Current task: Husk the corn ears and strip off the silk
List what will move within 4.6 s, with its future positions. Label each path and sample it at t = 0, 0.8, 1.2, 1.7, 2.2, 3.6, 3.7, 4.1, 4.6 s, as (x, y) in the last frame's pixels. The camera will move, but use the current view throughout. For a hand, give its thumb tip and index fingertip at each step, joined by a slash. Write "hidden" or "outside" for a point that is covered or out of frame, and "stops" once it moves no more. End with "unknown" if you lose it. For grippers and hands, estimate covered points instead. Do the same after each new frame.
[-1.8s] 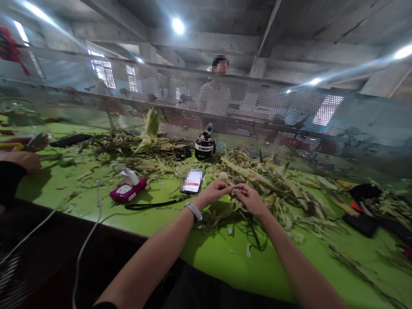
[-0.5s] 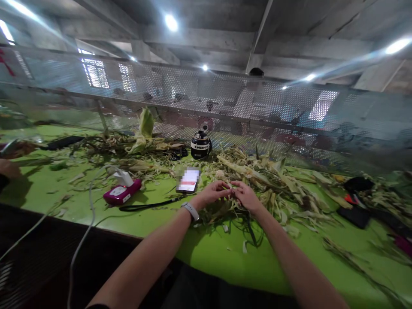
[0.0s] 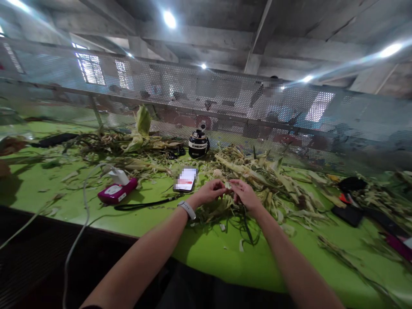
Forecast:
right hand: (228, 186)/(228, 183) (228, 189)/(228, 185) (228, 193)/(228, 186) (228, 191)/(226, 183) (229, 193)/(227, 183) (227, 193)/(229, 194) (226, 193)/(227, 194) (225, 196)/(223, 196) (228, 194)/(225, 196)

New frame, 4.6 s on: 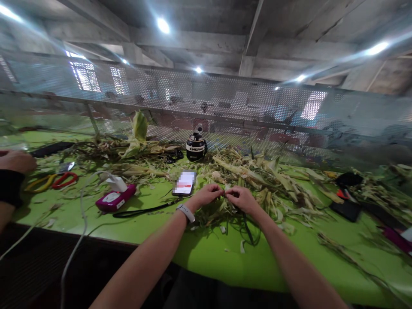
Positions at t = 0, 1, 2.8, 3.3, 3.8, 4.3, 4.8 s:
dark-handled scissors: hidden hidden (242, 198) (250, 191) (242, 199) (239, 199) (238, 201)
left hand: (226, 192)/(220, 196) (223, 183)/(218, 187) unknown
right hand: (227, 195)/(224, 197) (233, 187)/(234, 189) (247, 202)/(246, 198) (254, 196)/(255, 194) (233, 198)/(243, 203) (235, 200)/(246, 207) (233, 200)/(244, 208)

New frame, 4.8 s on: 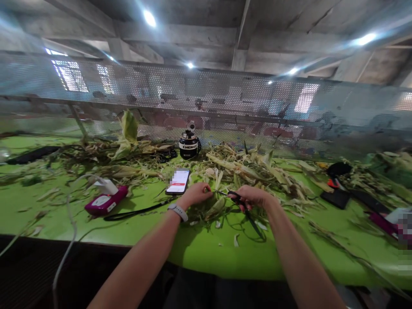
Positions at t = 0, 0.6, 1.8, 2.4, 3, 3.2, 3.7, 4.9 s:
pale corn husk strips: (216, 186) (215, 184) (215, 181) (215, 182) (215, 181) (215, 182) (216, 176) (226, 174)
dark-handled scissors: (232, 197) (231, 195) (228, 192) (226, 193) (231, 186) (238, 185) (241, 185) hidden
left hand: (211, 196)/(210, 195) (209, 189)/(207, 190) (209, 183)/(208, 186) (210, 184)/(209, 187) (210, 180)/(208, 183) (209, 183)/(206, 186) (210, 184)/(210, 185) (219, 179)/(219, 174)
right hand: (227, 196)/(238, 203) (227, 195)/(239, 203) (232, 197)/(233, 192) (228, 198)/(230, 193) (233, 188)/(237, 189) (239, 184)/(243, 185) (241, 189)/(245, 185) (226, 174)/(226, 177)

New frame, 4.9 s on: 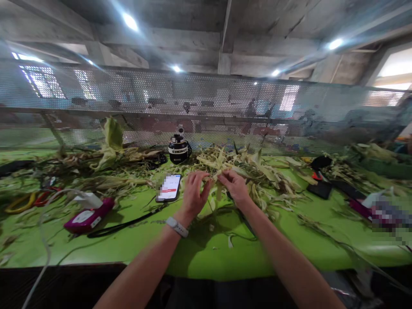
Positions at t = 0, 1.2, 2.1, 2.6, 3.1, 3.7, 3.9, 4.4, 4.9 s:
pale corn husk strips: (217, 176) (212, 189) (209, 190) (209, 191) (207, 192) (213, 191) (211, 198) (212, 190) (219, 188)
left hand: (210, 182)/(210, 177) (213, 185)/(211, 186) (209, 184)/(205, 181) (211, 183)/(209, 183) (211, 184)/(210, 183) (213, 186)/(212, 188) (214, 181)/(215, 193) (206, 178)/(205, 184) (214, 184)/(216, 183)
right hand: (217, 176)/(217, 179) (215, 182)/(213, 182) (215, 182)/(215, 184) (215, 182)/(215, 184) (212, 183)/(214, 185) (221, 178)/(219, 182) (213, 187)/(209, 188) (215, 180)/(215, 175) (224, 176)/(229, 180)

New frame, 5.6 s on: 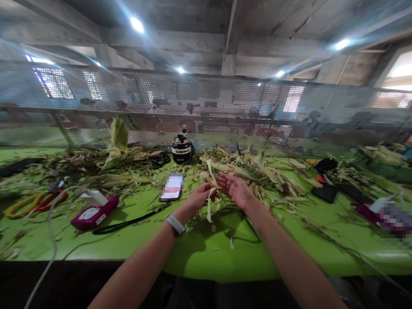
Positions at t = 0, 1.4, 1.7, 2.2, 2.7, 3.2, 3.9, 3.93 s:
pale corn husk strips: (212, 190) (212, 189) (211, 186) (206, 182) stops
left hand: (221, 189)/(216, 191) (216, 185)/(212, 191) (213, 183)/(212, 187) (212, 180)/(212, 180) (212, 181)/(210, 180) (215, 184)/(216, 184) stops
right hand: (225, 177)/(221, 175) (216, 193)/(218, 196) (216, 192)/(217, 194) (203, 198)/(206, 199) (209, 192)/(208, 193) (216, 186)/(216, 187) stops

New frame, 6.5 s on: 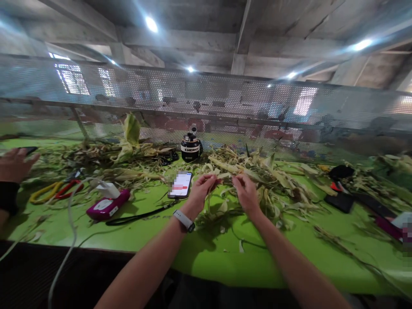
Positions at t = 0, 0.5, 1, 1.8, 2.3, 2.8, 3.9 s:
right hand: (231, 179)/(231, 182) (222, 186)/(221, 192) (227, 186)/(226, 187) (226, 185)/(226, 186) (225, 186)/(224, 188) (224, 188)/(223, 194) (223, 190)/(220, 192)

